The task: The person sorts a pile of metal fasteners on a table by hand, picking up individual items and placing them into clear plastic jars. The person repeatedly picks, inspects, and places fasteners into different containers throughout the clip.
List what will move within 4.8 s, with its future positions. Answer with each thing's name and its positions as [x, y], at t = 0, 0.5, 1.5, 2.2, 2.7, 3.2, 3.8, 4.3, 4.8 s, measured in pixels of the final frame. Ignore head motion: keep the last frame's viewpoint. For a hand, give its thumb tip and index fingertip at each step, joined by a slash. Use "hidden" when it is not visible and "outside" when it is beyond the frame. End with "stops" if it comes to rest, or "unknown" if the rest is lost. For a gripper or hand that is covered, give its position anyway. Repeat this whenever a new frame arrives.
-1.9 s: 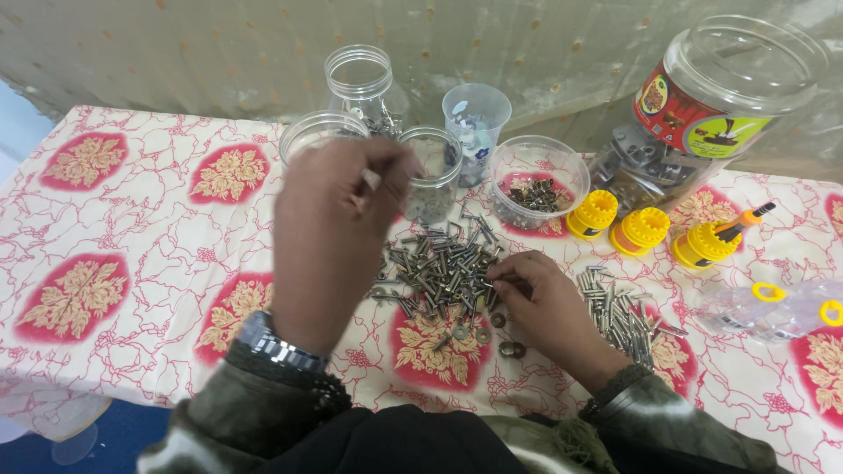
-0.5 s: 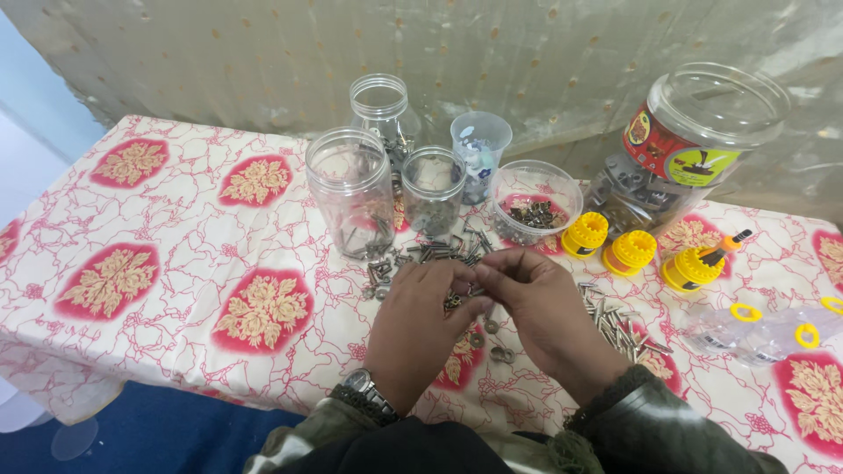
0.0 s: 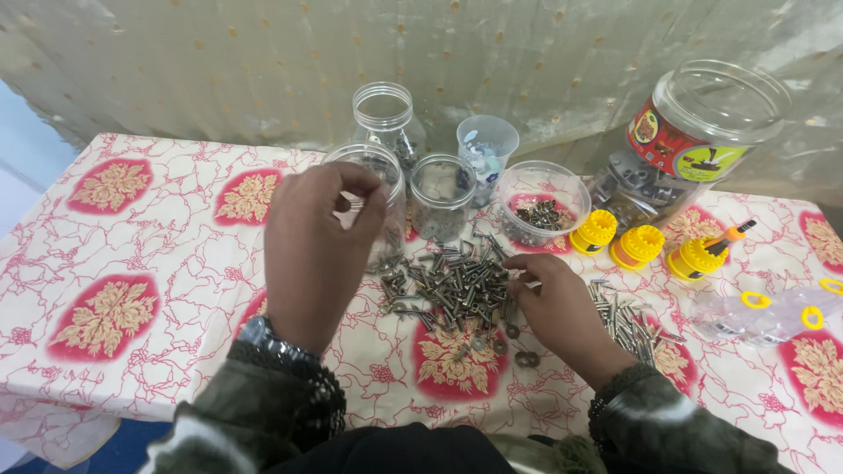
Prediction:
small metal fastener: [383, 187] [360, 176] hidden hidden hidden hidden hidden hidden hidden
small metal fastener: hidden hidden [457, 292] [347, 177] hidden hidden hidden hidden hidden
small metal fastener: hidden hidden hidden hidden hidden [495, 269] [450, 271] [346, 165] hidden
left hand: [387, 196]/[372, 194] [360, 182]/[351, 181] [458, 313]/[456, 280] [352, 182]/[340, 170] [356, 188]/[345, 171] [412, 238]/[407, 232] [451, 284]/[446, 262] [358, 173]/[356, 153] [360, 179]/[360, 167]
right hand: [511, 286]/[509, 265] [499, 290]/[502, 273] [473, 294]/[469, 291] [500, 276]/[486, 255] [496, 278]/[492, 265] [497, 277]/[494, 265] [470, 269]/[466, 268] [466, 326]/[471, 284] [476, 325]/[477, 312]

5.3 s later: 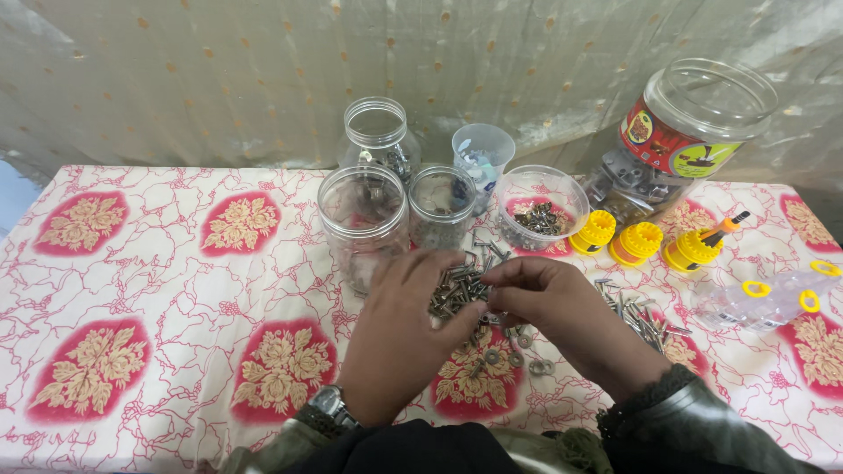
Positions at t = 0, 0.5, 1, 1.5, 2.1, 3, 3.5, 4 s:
small metal fastener: [486, 288] [454, 258] hidden hidden hidden hidden hidden hidden
small metal fastener: hidden hidden hidden hidden [502, 278] [372, 192] hidden hidden
left hand: [471, 305]/[455, 262] [449, 272]/[440, 252] [374, 206]/[372, 192] [394, 204]/[389, 198] [501, 298]/[493, 275] [375, 199]/[366, 193] [373, 201]/[363, 199] [459, 251]/[454, 237]
right hand: [498, 298]/[487, 287] [492, 297]/[485, 284] [490, 335]/[474, 304] [489, 326]/[490, 314] [508, 283]/[512, 282] [495, 342]/[487, 286] [496, 325]/[490, 294] [508, 292]/[505, 294]

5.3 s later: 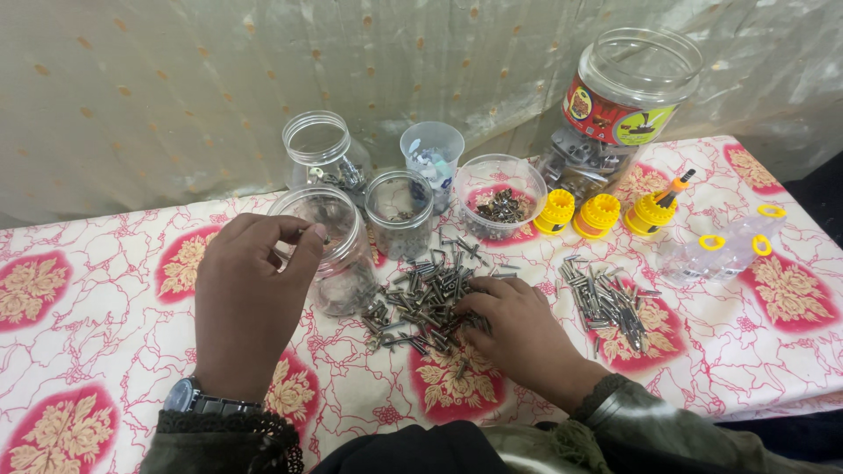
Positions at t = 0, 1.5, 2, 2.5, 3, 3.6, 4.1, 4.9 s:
small metal fastener: hidden [456, 280] [398, 238] [310, 228] hidden hidden hidden hidden
small metal fastener: hidden hidden hidden hidden hidden [444, 279] [355, 218] [313, 228]
left hand: [318, 234]/[306, 236] [462, 309]/[448, 279] [392, 245]/[382, 241] [309, 235]/[299, 233] [312, 236]/[300, 236] [452, 305]/[436, 276] [355, 230]/[347, 221] [314, 235]/[305, 223]
right hand: [467, 337]/[461, 309] [461, 281]/[459, 270] [475, 300]/[476, 291] [477, 330]/[469, 296] [479, 316]/[475, 302] [458, 287]/[445, 296] [462, 310]/[459, 296] [478, 317]/[469, 301]

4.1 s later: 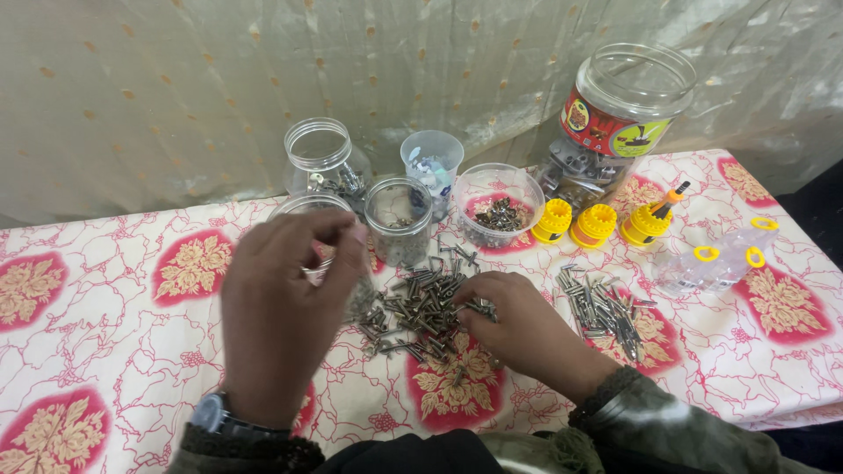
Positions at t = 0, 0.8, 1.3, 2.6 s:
small metal fastener: [357, 225] [313, 234] hidden hidden
small metal fastener: hidden hidden [480, 303] [419, 265]
left hand: [357, 237]/[348, 228] [314, 241]/[306, 229] [316, 239]/[303, 223] [418, 269]/[409, 268]
right hand: [460, 317]/[457, 304] [476, 324]/[467, 308] [484, 307]/[478, 298] [473, 297]/[464, 283]

